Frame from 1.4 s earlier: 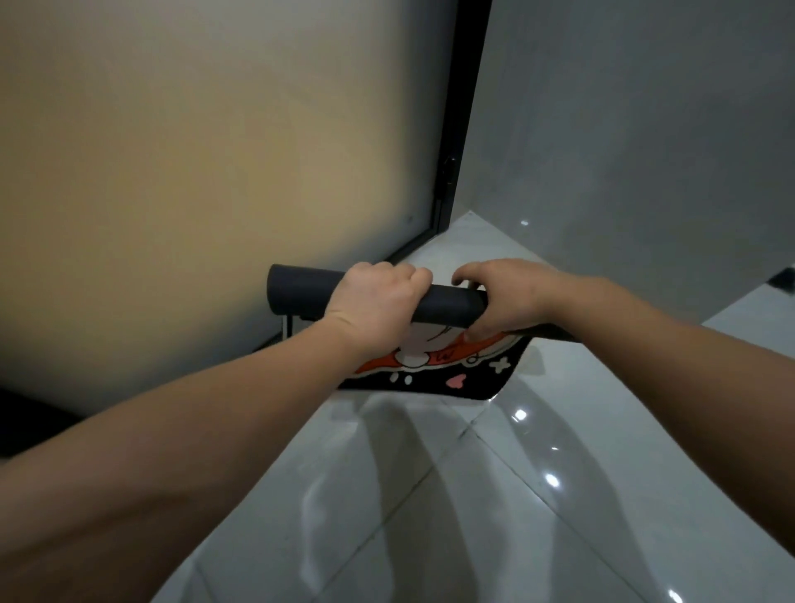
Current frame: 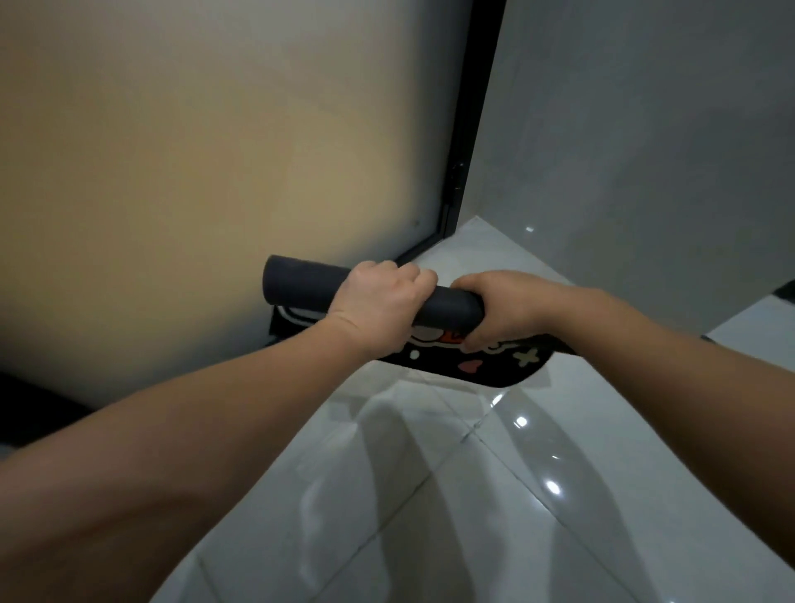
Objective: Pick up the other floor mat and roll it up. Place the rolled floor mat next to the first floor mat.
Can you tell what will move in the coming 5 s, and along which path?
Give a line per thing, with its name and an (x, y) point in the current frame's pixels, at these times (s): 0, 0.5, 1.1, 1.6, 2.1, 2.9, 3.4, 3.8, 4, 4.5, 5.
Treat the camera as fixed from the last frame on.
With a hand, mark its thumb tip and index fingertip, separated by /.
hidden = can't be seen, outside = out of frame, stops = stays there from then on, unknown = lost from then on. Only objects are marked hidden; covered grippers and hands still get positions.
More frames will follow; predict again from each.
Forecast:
black floor mat with cartoon print: (432, 316) (453, 305) (455, 306) (459, 306) (440, 314) (155, 474) outside outside outside outside outside
left hand: (406, 311)/(418, 287) (422, 335)/(424, 308) (421, 343)/(423, 310) (416, 335)/(424, 302) (401, 350)/(406, 324) (115, 554)/(114, 516) outside outside outside outside outside
right hand: (462, 345)/(452, 309) (477, 307)/(466, 287) (480, 305)/(474, 293) (485, 308)/(479, 296) (485, 324)/(466, 306) (243, 446)/(183, 434) outside outside outside outside outside

